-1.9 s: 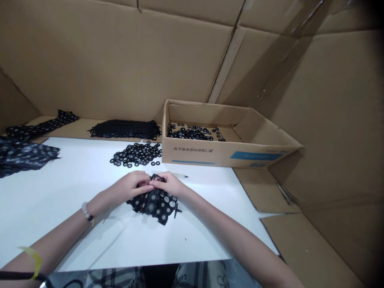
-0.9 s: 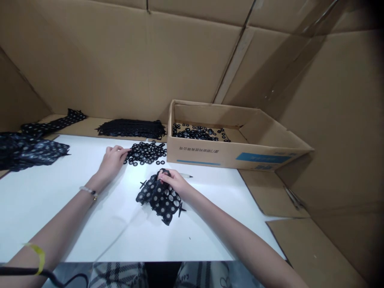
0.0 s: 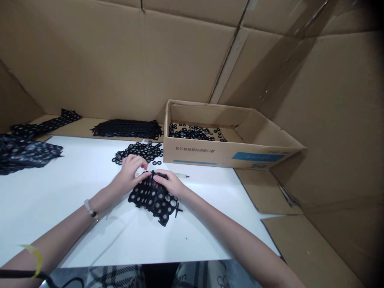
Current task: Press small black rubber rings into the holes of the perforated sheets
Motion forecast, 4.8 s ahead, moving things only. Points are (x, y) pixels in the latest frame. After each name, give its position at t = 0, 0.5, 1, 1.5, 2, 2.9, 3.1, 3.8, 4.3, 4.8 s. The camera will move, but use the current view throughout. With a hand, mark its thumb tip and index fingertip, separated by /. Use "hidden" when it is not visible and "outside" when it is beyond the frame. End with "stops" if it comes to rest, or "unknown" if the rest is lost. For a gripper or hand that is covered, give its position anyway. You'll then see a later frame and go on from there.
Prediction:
left hand: (151, 173)/(146, 173) (152, 177)/(147, 184) (147, 170)/(148, 178) (119, 148)/(121, 151) (148, 171)/(156, 170) (148, 170)/(147, 167) (153, 182)/(143, 183) (115, 144)/(123, 150) (144, 164)/(151, 160) (150, 175)/(148, 181)
right hand: (153, 176)/(156, 184) (152, 180)/(153, 186) (155, 175)/(154, 180) (160, 170)/(156, 173) (159, 174)/(156, 175) (153, 185)/(163, 186) (153, 182)/(157, 183) (155, 178)/(153, 180) (154, 184)/(155, 184) (153, 183)/(157, 186)

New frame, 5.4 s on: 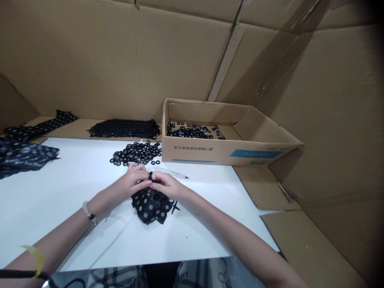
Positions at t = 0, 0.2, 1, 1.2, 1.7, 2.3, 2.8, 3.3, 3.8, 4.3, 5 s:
black perforated rubber sheet: (153, 201) (153, 201) (154, 197) (153, 196) (149, 197) (152, 202) (152, 195) (155, 196) (155, 197) (157, 197) (150, 192)
left hand: (151, 182)/(144, 189) (150, 179)/(147, 190) (129, 155)/(129, 147) (145, 168)/(151, 165) (148, 172)/(148, 173) (150, 177)/(143, 186) (115, 147)/(118, 147) (145, 172)/(138, 180) (150, 180)/(140, 185) (152, 184)/(141, 187) unknown
right hand: (149, 185)/(155, 186) (150, 185)/(155, 185) (152, 178)/(157, 179) (154, 180)/(159, 180) (151, 180)/(156, 183) (150, 183)/(152, 187) (153, 177)/(153, 179) (153, 174)/(153, 178) (151, 182)/(152, 180) (152, 181)/(153, 175) (155, 179)/(162, 168)

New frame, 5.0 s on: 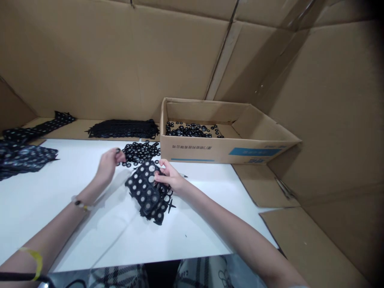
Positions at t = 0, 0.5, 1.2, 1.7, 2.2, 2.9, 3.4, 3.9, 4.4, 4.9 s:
black perforated rubber sheet: (149, 191) (155, 198) (150, 196) (154, 199) (153, 194) (152, 195) (154, 196) (150, 205) stops
right hand: (154, 178)/(161, 167) (154, 180)/(159, 169) (150, 180)/(152, 182) (150, 179)/(150, 181) (154, 174)/(155, 174) (154, 179)/(154, 179) (150, 175)/(153, 181) (146, 185)/(147, 189) stops

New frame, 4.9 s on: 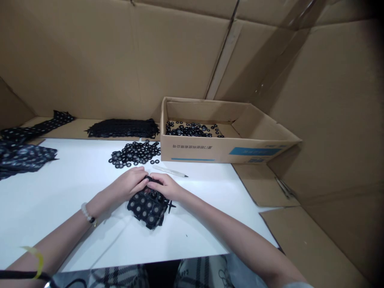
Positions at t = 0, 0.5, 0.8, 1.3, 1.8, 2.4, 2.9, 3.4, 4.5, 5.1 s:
black perforated rubber sheet: (149, 204) (145, 203) (150, 202) (151, 197) (151, 194) (152, 201) (150, 199) (149, 197) (133, 202) (147, 211)
left hand: (150, 178)/(145, 188) (140, 172)/(145, 182) (146, 172)/(138, 182) (118, 151)/(120, 152) (146, 168)/(144, 177) (150, 177)/(142, 182) (138, 164)/(136, 177) (122, 152)/(123, 147) (129, 156)/(129, 159) (149, 173)/(151, 164)
right hand: (147, 184)/(147, 188) (150, 182)/(147, 184) (150, 180)/(149, 183) (153, 175)/(151, 177) (154, 172)/(152, 172) (148, 179)/(150, 180) (151, 178)/(151, 177) (152, 176)/(153, 174) (149, 224)/(145, 228) (151, 176)/(153, 178)

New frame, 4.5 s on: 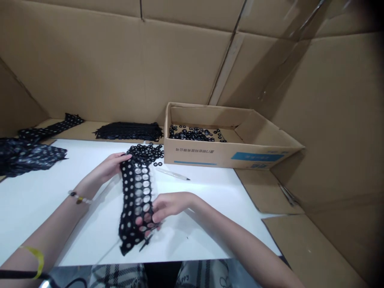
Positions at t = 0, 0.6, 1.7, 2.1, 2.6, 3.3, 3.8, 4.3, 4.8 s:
black perforated rubber sheet: (137, 202) (149, 211) (131, 204) (124, 212) (124, 214) (125, 210) (125, 204) stops
white pen-shaped tool: (173, 174) (173, 174) (173, 174) (171, 175) (179, 166) (187, 178) stops
left hand: (134, 158)/(133, 160) (152, 174)/(154, 166) (155, 192)/(150, 193) (160, 197)/(158, 193) (163, 196)/(162, 196) (165, 186)/(164, 188) (162, 181)/(162, 182) stops
right hand: (151, 222)/(148, 227) (154, 177)/(156, 179) (161, 191)/(167, 192) (173, 179)/(174, 175) (179, 169)/(176, 167) (173, 167)/(168, 176) (169, 177)/(169, 176) stops

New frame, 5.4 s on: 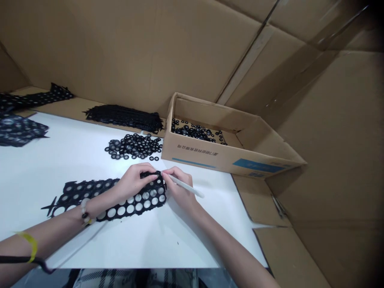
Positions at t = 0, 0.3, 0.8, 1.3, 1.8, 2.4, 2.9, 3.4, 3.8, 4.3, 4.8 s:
white pen-shaped tool: (183, 185) (186, 187) (185, 180) (181, 185) (181, 184) (194, 175) (185, 178) (184, 180) (180, 183) (184, 179) (184, 182)
left hand: (159, 175)/(157, 179) (159, 185)/(152, 186) (157, 179)/(151, 184) (158, 179)/(150, 185) (157, 178)/(150, 182) (158, 178)/(155, 181) (160, 179)/(159, 182) (159, 179)/(160, 181) (159, 179)/(159, 182) (158, 182)/(152, 182) (157, 185)/(146, 188)
right hand: (165, 174)/(163, 178) (164, 176)/(163, 178) (166, 177)/(165, 179) (163, 179)/(161, 182) (164, 176)/(162, 179) (173, 171)/(172, 173) (167, 175)/(167, 177) (167, 176)/(166, 178) (163, 177)/(161, 180) (165, 177)/(166, 179) (166, 181)/(166, 184)

